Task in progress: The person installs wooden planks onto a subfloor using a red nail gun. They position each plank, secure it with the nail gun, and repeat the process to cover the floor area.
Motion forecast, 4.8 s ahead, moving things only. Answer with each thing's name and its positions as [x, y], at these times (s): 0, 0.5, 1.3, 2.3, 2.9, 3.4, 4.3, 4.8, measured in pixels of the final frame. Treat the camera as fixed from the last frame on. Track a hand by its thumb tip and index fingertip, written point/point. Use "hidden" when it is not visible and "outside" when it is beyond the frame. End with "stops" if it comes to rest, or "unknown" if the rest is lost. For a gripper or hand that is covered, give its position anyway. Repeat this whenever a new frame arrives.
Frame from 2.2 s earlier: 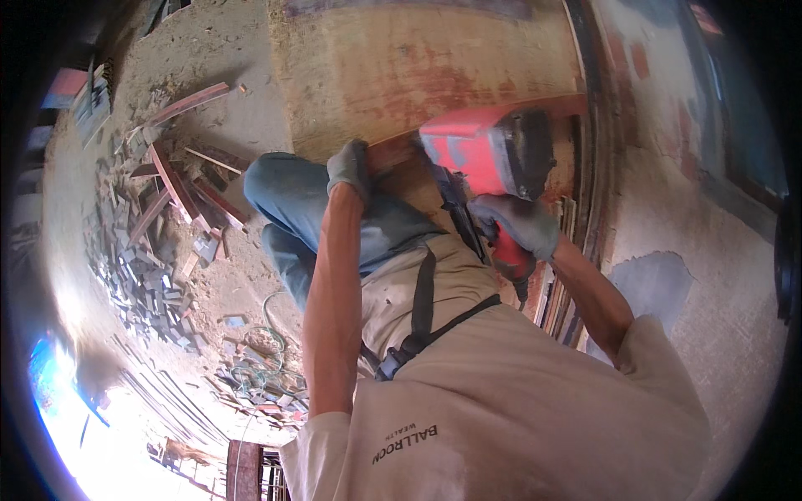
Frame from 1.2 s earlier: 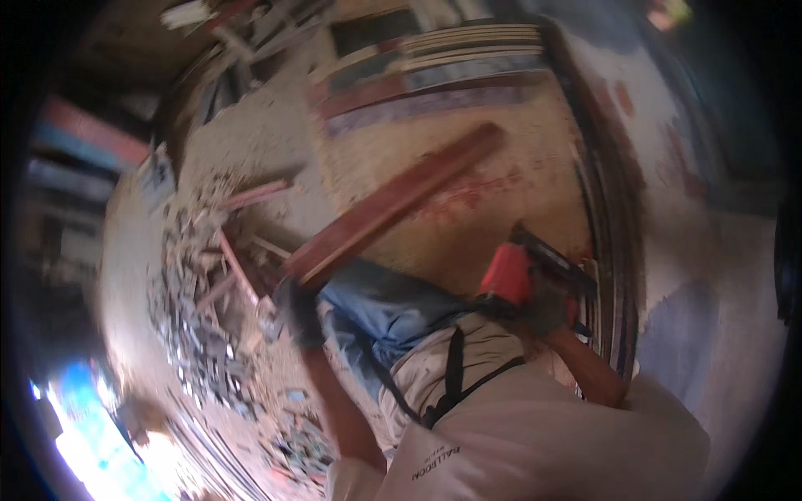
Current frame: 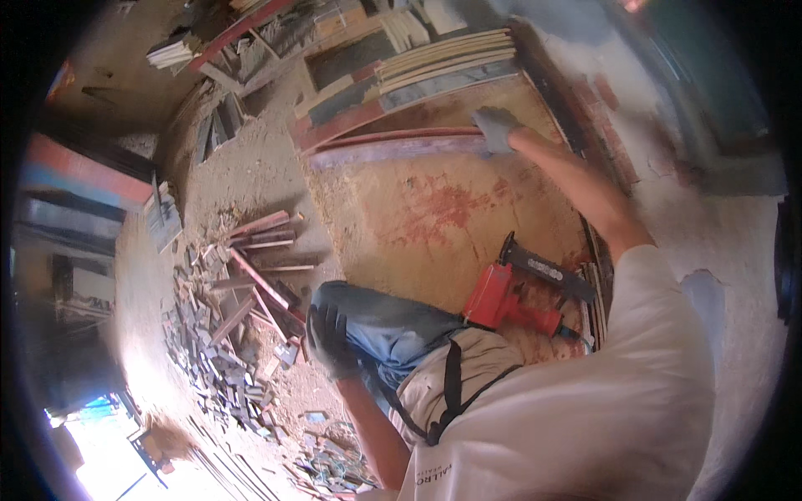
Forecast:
red wooden plank: [399, 134] [417, 217] [442, 231] [443, 228] [453, 236] [447, 229] [453, 234] [445, 237]
purple-grey wooden plank: [399, 150] [417, 211] [437, 219] [438, 213] [443, 211] [432, 214] [450, 222] hidden
left hand: [313, 319]/[313, 305] [334, 251]/[306, 249] [342, 249]/[325, 248] [338, 234]/[322, 235] [336, 241]/[324, 238] [323, 256]/[319, 250] [338, 265]/[333, 255] [347, 267]/[336, 261]
right hand: [483, 147]/[479, 123] [519, 216]/[516, 200] [535, 209]/[539, 188] [537, 195]/[540, 197] [558, 203]/[553, 200] [547, 178]/[540, 172] [556, 197]/[552, 193] [547, 199]/[545, 197]

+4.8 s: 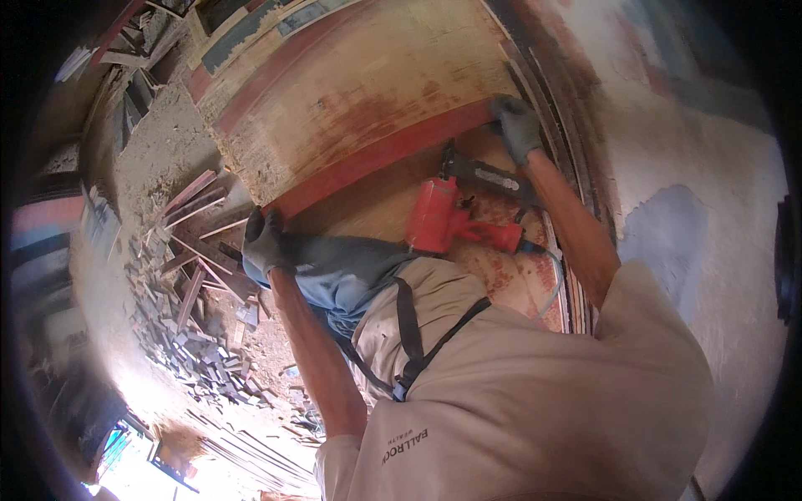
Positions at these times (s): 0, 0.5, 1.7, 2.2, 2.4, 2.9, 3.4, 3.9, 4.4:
red nail gun: [452, 213] [452, 213] [452, 213] [452, 213] [452, 213] [455, 216] [550, 127] [543, 123] [546, 119]
red wooden plank: [376, 155] [374, 155] [382, 156] [387, 151] [394, 149] stops
left hand: [272, 211]/[260, 207] [264, 217]/[256, 217] [387, 172]/[372, 142] [393, 155]/[381, 137] [387, 144]/[383, 140] stops
right hand: [495, 101]/[492, 98] [489, 106]/[485, 101] [488, 108]/[487, 105] [487, 108]/[486, 105] [493, 111]/[493, 105] [461, 244]/[473, 205] [547, 152]/[548, 164] [542, 149]/[548, 162] [545, 144]/[551, 159]

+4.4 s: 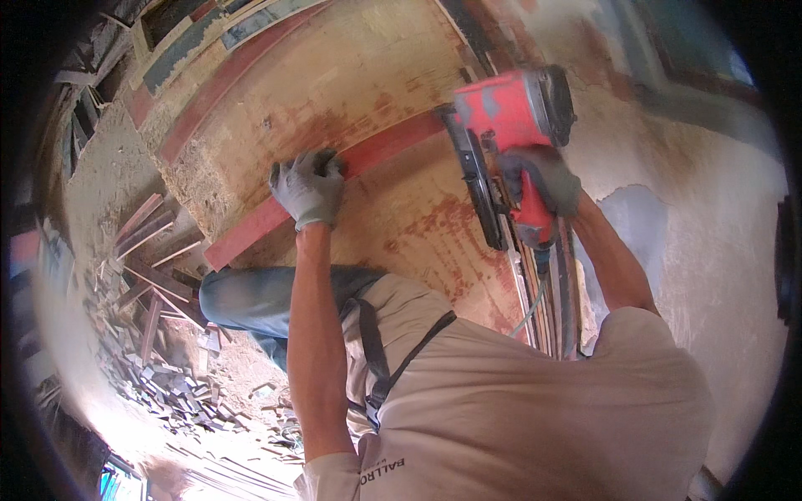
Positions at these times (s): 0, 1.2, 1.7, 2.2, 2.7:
red nail gun: [509, 138] [441, 164] [448, 173] [452, 194] [433, 196]
red wooden plank: [341, 165] [320, 175] [325, 170] [370, 165] [360, 167]
left hand: [335, 161]/[330, 156] [332, 159]/[327, 155] [210, 230]/[215, 248] [281, 229]/[272, 223] [267, 217]/[269, 216]
right hand: [504, 158]/[509, 172] [445, 179]/[456, 196] [453, 190]/[461, 201] [454, 210]/[458, 222] [438, 208]/[447, 225]

